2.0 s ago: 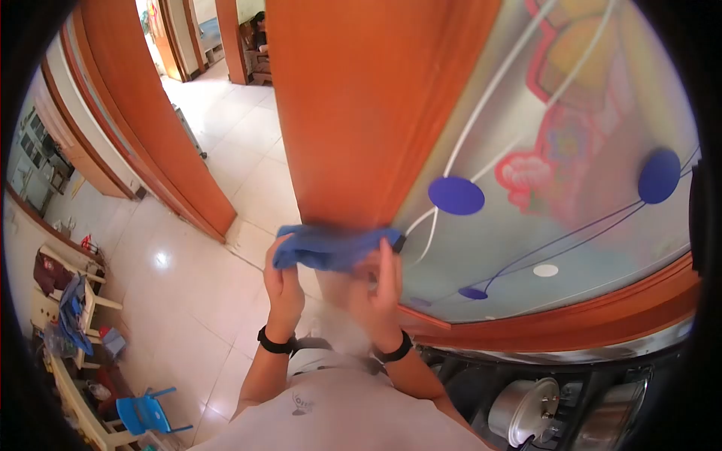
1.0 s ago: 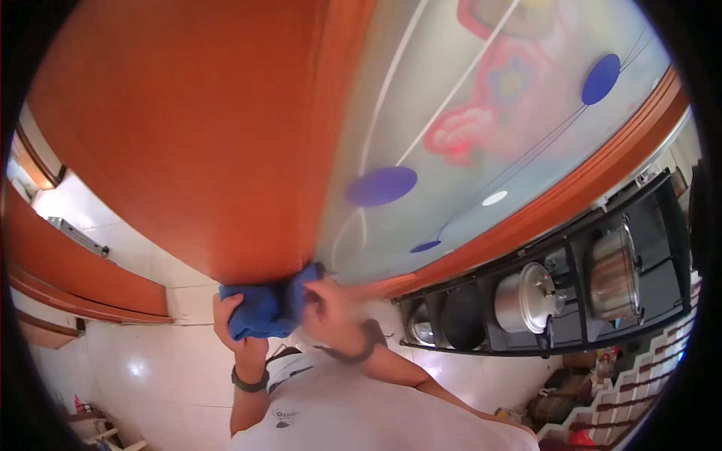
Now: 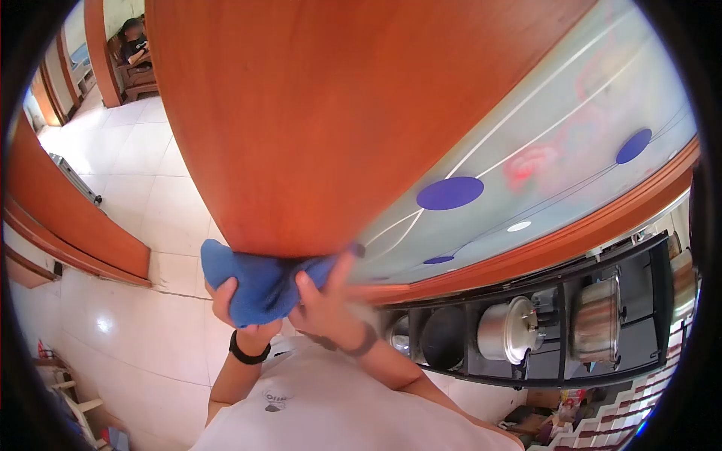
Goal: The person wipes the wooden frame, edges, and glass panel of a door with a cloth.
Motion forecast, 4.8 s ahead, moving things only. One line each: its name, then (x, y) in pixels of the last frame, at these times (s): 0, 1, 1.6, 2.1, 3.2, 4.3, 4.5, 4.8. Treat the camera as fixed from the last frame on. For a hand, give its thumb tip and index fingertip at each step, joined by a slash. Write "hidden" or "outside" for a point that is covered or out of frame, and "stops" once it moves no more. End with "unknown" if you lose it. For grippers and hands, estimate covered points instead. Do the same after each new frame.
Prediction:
blue cleaning cloth: (266, 282) (299, 285) (407, 266) (510, 260) (492, 268) (492, 273) (485, 276) (442, 288)
left hand: (275, 297)/(227, 282) (315, 321)/(285, 299) (400, 295)/(368, 272) (491, 294)/(512, 265) (485, 300)/(494, 276) (496, 293)/(494, 275) (488, 298)/(481, 280) (437, 302)/(437, 286)
right hand: (287, 292)/(293, 271) (306, 321)/(318, 281) (428, 282)/(450, 254) (506, 252)/(529, 236) (494, 275)/(501, 264) (502, 291)/(505, 276) (491, 295)/(495, 273) (448, 308)/(454, 289)

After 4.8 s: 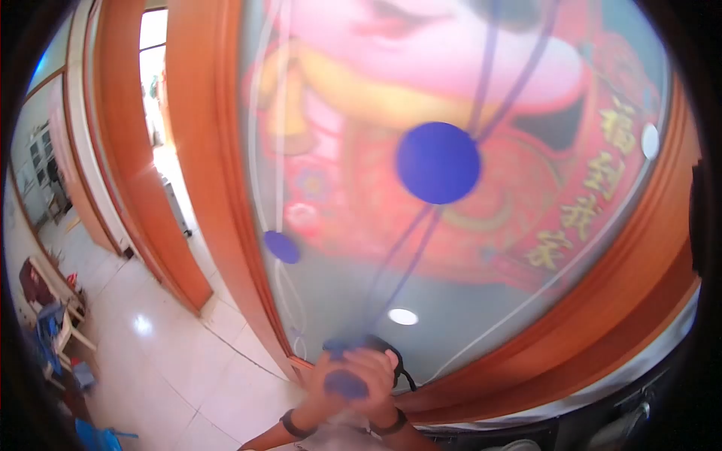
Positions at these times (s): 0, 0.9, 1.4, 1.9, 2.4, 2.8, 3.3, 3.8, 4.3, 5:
blue cleaning cloth: (346, 366) (272, 321) (299, 334) (368, 368) (394, 378) (350, 360) (275, 306) (378, 346) (421, 363) (271, 303)
left hand: (348, 384)/(346, 365) (280, 330)/(272, 320) (314, 357)/(302, 344) (361, 394)/(360, 371) (376, 394)/(389, 375) (328, 370)/(335, 351) (264, 320)/(262, 299) (339, 362)/(345, 336) (369, 390)/(388, 363) (299, 333)/(296, 306)
right hand: (341, 385)/(348, 366) (258, 335)/(262, 317) (284, 353)/(293, 332) (362, 389)/(385, 368) (380, 387)/(412, 378) (349, 370)/(364, 356) (280, 332)/(269, 319) (392, 363)/(391, 356) (444, 365)/(440, 368) (268, 338)/(260, 321)

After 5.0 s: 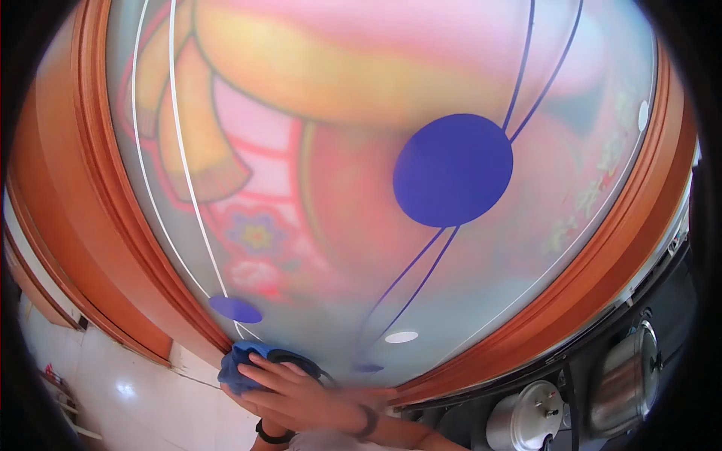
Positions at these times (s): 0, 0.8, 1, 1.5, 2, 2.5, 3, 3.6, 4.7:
blue cleaning cloth: (246, 366) (446, 353) (366, 347) (252, 332) (493, 325) (277, 330) (332, 333) (426, 340) (366, 345)
left hand: (290, 387)/(272, 358) (407, 394)/(426, 365) (350, 397)/(362, 360) (246, 369)/(243, 337) (458, 392)/(474, 353) (261, 398)/(238, 331) (280, 401)/(274, 340) (348, 404)/(335, 336) (345, 386)/(334, 338)
right hand: (262, 406)/(245, 393) (422, 365)/(446, 365) (320, 378)/(323, 369) (239, 383)/(226, 370) (505, 330)/(535, 297) (277, 375)/(284, 326) (346, 378)/(346, 347) (410, 360)/(446, 329) (360, 380)/(366, 362)

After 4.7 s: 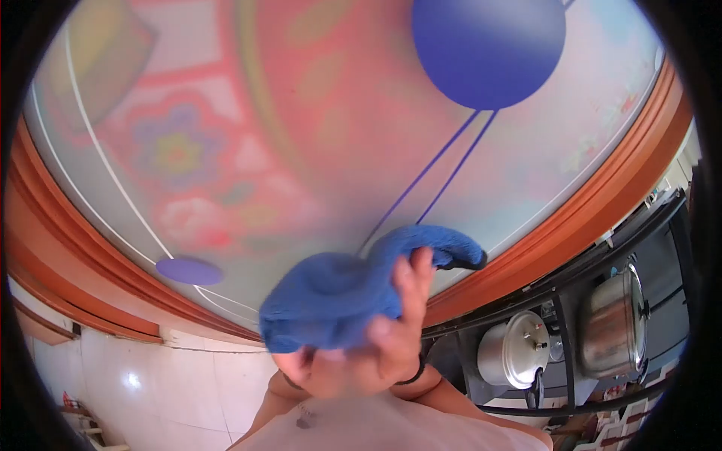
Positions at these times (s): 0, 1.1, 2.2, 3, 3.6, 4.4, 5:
blue cleaning cloth: (352, 292) (278, 304) (305, 302) (336, 300) (336, 297) (491, 263) (467, 275)
left hand: (334, 344)/(313, 286) (265, 355)/(239, 302) (289, 352)/(273, 309) (326, 356)/(298, 304) (293, 377)/(246, 313) (501, 333)/(463, 268) (459, 329)/(429, 273)
right hand: (352, 336)/(359, 319) (280, 349)/(258, 334) (296, 344)/(278, 336) (343, 343)/(318, 332) (387, 337)/(376, 325) (494, 308)/(507, 282) (483, 314)/(493, 300)

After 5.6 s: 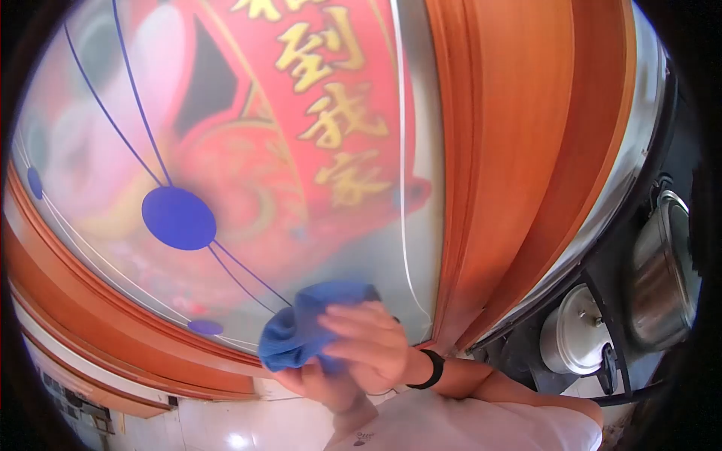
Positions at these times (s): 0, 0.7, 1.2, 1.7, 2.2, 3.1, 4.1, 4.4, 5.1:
blue cleaning cloth: (309, 324) (305, 330) (310, 331) (316, 331) (318, 330) (334, 324) (365, 323) (347, 329) (332, 334)
left hand: (304, 356)/(277, 330) (303, 360)/(281, 342) (307, 359)/(289, 344) (313, 360)/(290, 339) (309, 362)/(288, 334) (328, 351)/(300, 331) (356, 352)/(331, 326) (340, 362)/(312, 332) (327, 360)/(300, 339)
right hand: (354, 347)/(333, 343) (356, 351)/(334, 350) (361, 350)/(340, 348) (365, 348)/(348, 347) (362, 350)/(348, 348) (375, 345)/(360, 344) (401, 341)/(391, 337) (385, 347)/(372, 343) (364, 355)/(352, 354)

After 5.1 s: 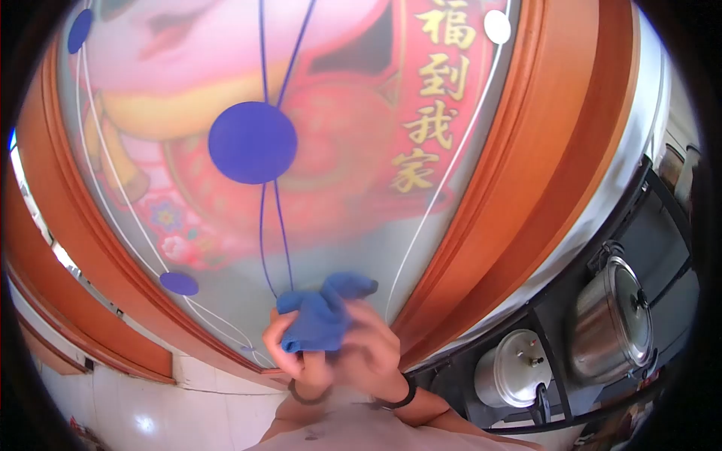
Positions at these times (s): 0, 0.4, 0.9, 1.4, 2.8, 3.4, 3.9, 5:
blue cleaning cloth: (323, 313) (308, 316) (313, 315) (288, 321) (365, 305) (375, 311) (359, 318) (357, 320)
left hand: (313, 339)/(290, 314) (297, 345)/(274, 318) (304, 343)/(280, 315) (275, 342)/(251, 320) (331, 344)/(313, 314) (367, 336)/(348, 323) (365, 329)/(338, 327) (359, 333)/(337, 325)
right hand: (347, 341)/(341, 335) (333, 341)/(326, 337) (338, 342)/(333, 336) (318, 349)/(311, 344) (396, 315)/(408, 305) (391, 319)/(403, 311) (380, 325)/(378, 329) (374, 321)/(378, 324)

